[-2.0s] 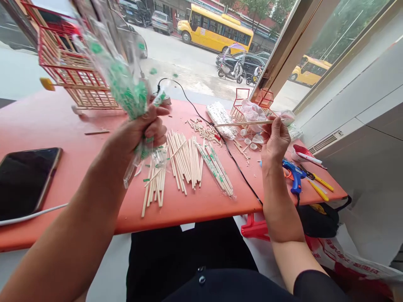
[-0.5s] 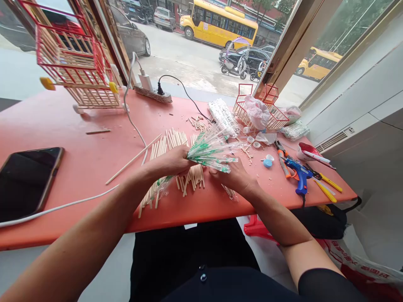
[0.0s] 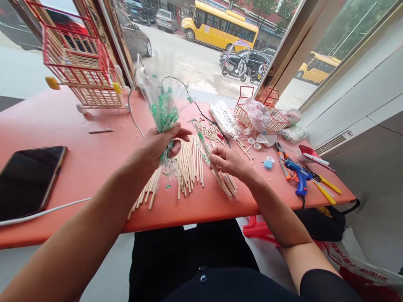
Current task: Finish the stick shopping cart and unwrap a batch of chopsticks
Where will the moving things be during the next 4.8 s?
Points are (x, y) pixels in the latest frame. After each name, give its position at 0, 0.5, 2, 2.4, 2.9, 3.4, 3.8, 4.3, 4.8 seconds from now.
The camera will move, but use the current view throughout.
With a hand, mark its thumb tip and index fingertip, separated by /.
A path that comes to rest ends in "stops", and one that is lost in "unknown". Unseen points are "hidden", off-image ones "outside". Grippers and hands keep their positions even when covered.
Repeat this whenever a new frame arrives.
bunch of clear green-printed wrappers: (165, 122) (166, 125) (195, 141) (191, 138) (182, 132) (186, 134) (184, 132) (164, 118) (97, 93)
pair of wooden chopsticks: (208, 154) (194, 159) (232, 140) (230, 140) (226, 137) (229, 138) (237, 135) (246, 123) (230, 127)
left hand: (184, 125)/(189, 134) (192, 130)/(182, 136) (210, 164)/(203, 164) (209, 156)/(199, 160) (202, 145)/(195, 150) (204, 148)/(195, 153) (206, 148)/(188, 153) (190, 128)/(179, 137) (144, 89)/(135, 100)
right hand: (208, 157)/(211, 161) (192, 173)/(203, 178) (258, 114)/(251, 123) (261, 112)/(240, 125) (259, 113)/(240, 123) (261, 114)/(242, 121) (275, 111)/(256, 123) (280, 113)/(268, 116) (246, 123)/(239, 125)

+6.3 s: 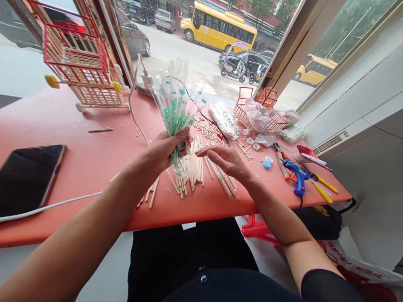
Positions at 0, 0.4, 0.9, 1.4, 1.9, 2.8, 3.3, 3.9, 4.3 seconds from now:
bunch of clear green-printed wrappers: (175, 124) (167, 120) (171, 123) (176, 127) (193, 138) (190, 135) (198, 143) (182, 133) (169, 119)
pair of wooden chopsticks: (219, 177) (217, 173) (207, 160) (200, 160) (191, 169) (229, 143) (238, 135) (273, 112) (211, 134)
left hand: (198, 126)/(188, 138) (195, 124)/(173, 136) (197, 126)/(191, 136) (199, 131)/(192, 138) (215, 151)/(205, 157) (208, 148)/(204, 154) (210, 163)/(208, 163) (201, 145)/(203, 146) (194, 125)/(182, 134)
right hand: (205, 152)/(197, 158) (211, 165)/(215, 167) (202, 155)/(209, 161) (193, 165)/(202, 179) (209, 144)/(209, 152) (262, 113)/(253, 126) (268, 113)/(259, 123) (303, 122)/(295, 119) (228, 135)/(222, 134)

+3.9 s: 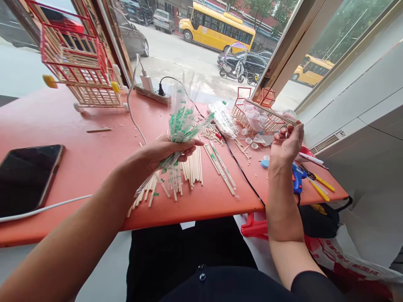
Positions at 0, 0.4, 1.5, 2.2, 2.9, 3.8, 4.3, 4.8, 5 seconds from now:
bunch of clear green-printed wrappers: (180, 133) (167, 119) (170, 124) (167, 120) (182, 132) (178, 127) (138, 108) (139, 109) (162, 119)
pair of wooden chopsticks: (271, 112) (209, 133) hidden hidden hidden hidden hidden hidden hidden
pair of wooden chopsticks: (220, 170) (220, 170) (220, 170) (221, 176) (208, 169) (201, 161) (184, 142) (186, 143) (202, 156)
left hand: (199, 144)/(201, 145) (192, 125)/(180, 134) (192, 133)/(183, 137) (186, 124)/(185, 137) (201, 139)/(198, 144) (200, 129)/(198, 138) (160, 116)/(166, 118) (159, 115)/(164, 118) (181, 126)/(186, 131)
right hand: (300, 121)/(292, 118) (226, 134)/(220, 134) (210, 165)/(217, 165) (212, 163)/(218, 167) (200, 157)/(205, 164) (191, 161)/(201, 175) (197, 160)/(208, 174) (204, 154)/(212, 166) (197, 157)/(210, 167)

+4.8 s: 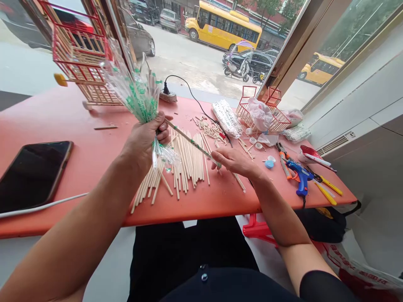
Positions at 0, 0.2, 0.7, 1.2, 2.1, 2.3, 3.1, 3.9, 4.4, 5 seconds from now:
bunch of clear green-printed wrappers: (145, 107) (167, 118) (199, 141) (204, 145) (142, 98) (148, 100) (188, 130) (194, 132) (200, 141) (192, 134)
pair of wooden chopsticks: (191, 141) (206, 155) (231, 137) (244, 130) hidden hidden hidden hidden hidden hidden
pair of wooden chopsticks: (233, 172) (233, 172) (233, 172) (233, 172) (233, 172) (230, 168) (213, 170) (209, 162) (224, 127) (238, 133)
left hand: (164, 114)/(169, 117) (186, 124)/(190, 130) (216, 146)/(217, 153) (223, 155)/(218, 163) (160, 92)/(155, 115) (167, 98)/(155, 118) (208, 138)/(203, 144) (213, 139)/(206, 150) (218, 155)/(212, 162) (210, 146)/(204, 155)
right hand: (208, 153)/(216, 165) (201, 155)/(213, 167) (228, 128)/(225, 135) (233, 124)/(225, 135) (202, 160)/(197, 147) (219, 147)/(221, 150) (199, 155)/(208, 160) (202, 151)/(203, 164) (229, 128)/(225, 141) (280, 112)/(262, 122)

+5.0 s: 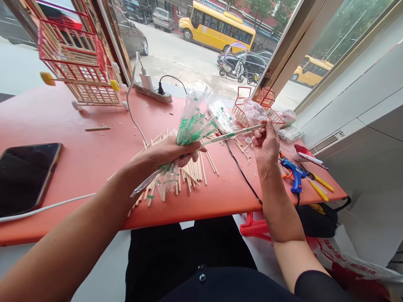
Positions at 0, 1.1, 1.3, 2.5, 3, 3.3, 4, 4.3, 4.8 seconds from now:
bunch of clear green-printed wrappers: (188, 134) (139, 102) (150, 105) (196, 139) (193, 137) (188, 133) (200, 145) (204, 145) (204, 161)
pair of wooden chopsticks: (234, 133) (227, 123) (208, 133) hidden hidden hidden hidden hidden hidden
left hand: (207, 146)/(200, 155) (164, 100)/(159, 115) (170, 106)/(166, 118) (217, 147)/(208, 162) (211, 146)/(210, 153) (200, 142)/(198, 149) (194, 155)/(187, 157) (197, 156)/(200, 158) (207, 147)/(209, 145)
right hand: (274, 112)/(257, 122) (250, 120)/(243, 121) (219, 137)/(214, 134) (209, 141)/(211, 150) (199, 153)/(203, 163) (203, 165)/(201, 150) (198, 164)/(190, 170) (203, 157)/(193, 159) (208, 146)/(211, 154)

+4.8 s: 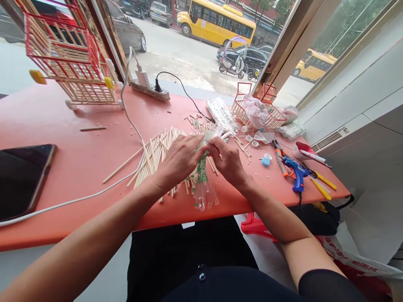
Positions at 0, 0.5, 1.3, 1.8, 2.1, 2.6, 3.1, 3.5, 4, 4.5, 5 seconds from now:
bunch of clear green-printed wrappers: (203, 161) (205, 164) (206, 172) (211, 175) (208, 174) (202, 167) (202, 172) (205, 174) (206, 174) (210, 167) (215, 140)
left hand: (206, 146)/(208, 144) (204, 142)/(210, 143) (213, 151)/(203, 150) (217, 146)/(204, 157) (208, 146)/(196, 153) (205, 150)/(191, 151) (202, 149)/(200, 150) (207, 149)/(205, 156) (208, 150)/(207, 157) (210, 149)/(204, 156) (204, 143)/(198, 152)
right hand: (207, 145)/(210, 153) (208, 145)/(210, 153) (204, 147)/(208, 156) (207, 143)/(207, 146) (205, 147)/(207, 150) (200, 157)/(201, 160) (205, 149)/(200, 147) (200, 151)/(203, 154) (204, 148)/(205, 152) (210, 142)/(208, 141) (228, 128)/(224, 128)

